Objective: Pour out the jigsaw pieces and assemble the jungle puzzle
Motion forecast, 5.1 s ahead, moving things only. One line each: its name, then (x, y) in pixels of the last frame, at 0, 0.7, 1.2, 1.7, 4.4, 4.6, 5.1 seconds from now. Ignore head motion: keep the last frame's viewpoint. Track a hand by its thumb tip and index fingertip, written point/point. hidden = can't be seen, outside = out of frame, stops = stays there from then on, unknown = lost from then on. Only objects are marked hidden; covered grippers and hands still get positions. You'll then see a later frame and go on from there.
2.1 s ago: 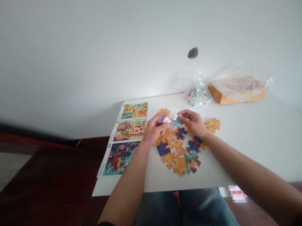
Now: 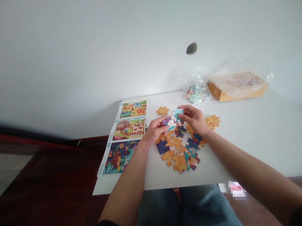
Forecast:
light turquoise puzzle piece: (178, 114) (177, 115) (177, 115) (178, 115) hidden (179, 114) (178, 121)
left hand: (172, 127)/(173, 119) (171, 129)/(173, 120) (172, 127)/(172, 123) (173, 127)/(173, 125) (118, 130)/(111, 126) (132, 127)/(128, 122) (168, 124)/(167, 122)

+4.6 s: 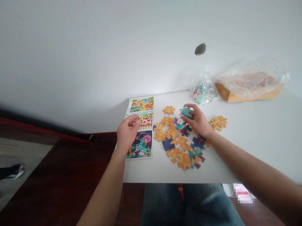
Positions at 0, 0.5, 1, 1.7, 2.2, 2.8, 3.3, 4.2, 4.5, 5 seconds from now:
purple and white puzzle piece: (178, 123) (171, 119) stops
light turquoise puzzle piece: (186, 112) (184, 119) (182, 119) stops
dark blue puzzle piece: (197, 143) (197, 143) (195, 142) (189, 127) (184, 119) (183, 121) (183, 114) (184, 124) (185, 129) (183, 129)
left hand: (141, 123)/(137, 118) (174, 122)/(173, 120) stops
right hand: (181, 117)/(184, 107) (184, 121)/(183, 110) (199, 154)/(194, 138) (187, 130)/(191, 128) (186, 118)/(183, 112) (185, 118)/(186, 109) (187, 115)/(187, 107) (186, 124)/(185, 119) (187, 130)/(184, 126) (189, 155)/(187, 147)

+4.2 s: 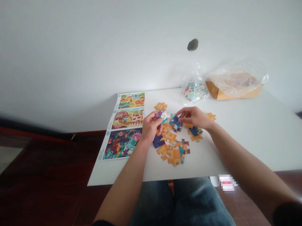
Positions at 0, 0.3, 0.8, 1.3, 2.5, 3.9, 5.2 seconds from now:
purple and white puzzle piece: (163, 116) (163, 117) (163, 116) (163, 116) (166, 120) (172, 125) (162, 115)
dark teal patterned puzzle piece: (182, 153) (182, 153) (180, 150) (179, 132) (177, 122) (174, 115) (174, 115)
left hand: (165, 119)/(163, 117) (167, 119)/(163, 118) (166, 118)/(163, 118) (166, 119)/(163, 119) (173, 123)/(170, 121) (176, 131)/(174, 130) (168, 119)/(166, 118)
right hand: (178, 121)/(176, 116) (178, 127)/(176, 123) (180, 152)/(178, 144) (179, 137)/(178, 135) (175, 115)/(175, 114) (176, 114)/(172, 110) (174, 117)/(178, 115)

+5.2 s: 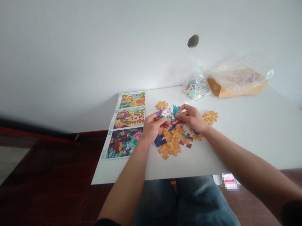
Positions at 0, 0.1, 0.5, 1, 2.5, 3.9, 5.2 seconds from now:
purple and white puzzle piece: (163, 114) (163, 114) (164, 115) (164, 115) (166, 116) (167, 118) (162, 153)
dark teal patterned puzzle piece: (175, 113) (175, 113) (175, 114) (174, 114) (175, 115) (177, 114) (168, 125)
left hand: (169, 118)/(167, 117) (169, 118)/(167, 117) (168, 119)/(167, 119) (169, 120)/(168, 120) (166, 117)/(167, 121) (171, 119)/(170, 117) (164, 154)/(163, 141)
right hand: (175, 115)/(179, 113) (175, 116)/(179, 113) (174, 117)/(179, 114) (174, 117)/(179, 113) (173, 118)/(177, 114) (177, 116)/(176, 106) (170, 129)/(164, 126)

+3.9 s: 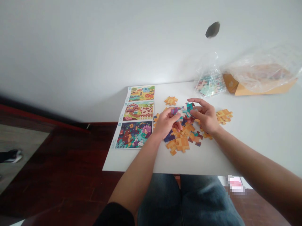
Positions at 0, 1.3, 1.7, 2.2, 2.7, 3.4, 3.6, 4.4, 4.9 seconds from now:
purple and white puzzle piece: (178, 113) (170, 147) (170, 149) (171, 149) (172, 151) stops
dark teal patterned puzzle piece: (189, 110) (179, 121) (177, 120) (177, 120) (174, 125) (160, 135) (165, 137) stops
left hand: (183, 114)/(181, 112) (172, 149)/(172, 136) (174, 149)/(171, 139) (175, 151)/(174, 143) (176, 151)/(172, 144) (162, 138)/(158, 138) (166, 142)/(163, 141) (168, 146)/(160, 136) (172, 152)/(168, 141)
right hand: (189, 111)/(188, 102) (181, 124)/(174, 121) (179, 125)/(175, 113) (179, 124)/(176, 114) (177, 124)/(174, 120) (174, 139)/(172, 138) (173, 144)/(173, 143) (173, 132)/(177, 136) (172, 134)/(175, 136)

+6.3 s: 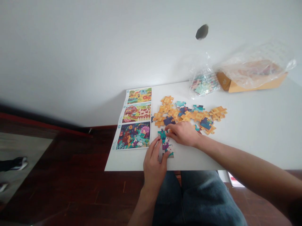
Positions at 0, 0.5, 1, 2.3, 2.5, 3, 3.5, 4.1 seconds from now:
purple and white puzzle piece: (168, 150) (167, 150) (167, 150) (171, 150) (171, 150) (172, 151) (174, 151) (175, 150)
light turquoise puzzle piece: (180, 104) (180, 104) (180, 104) (180, 104) (180, 104) (176, 98) (183, 105) (190, 130)
left hand: (167, 151)/(163, 140) (166, 151)/(163, 141) (166, 151)/(163, 140) (169, 151)/(169, 141) (168, 151)/(170, 142) (166, 153)/(172, 143) stops
right hand: (167, 133)/(166, 130) (172, 132)/(172, 129) (171, 130)/(171, 127) (178, 132)/(180, 113) (178, 127)/(181, 110) (175, 102)/(176, 96) (181, 103)/(182, 103) (183, 125)/(180, 123)

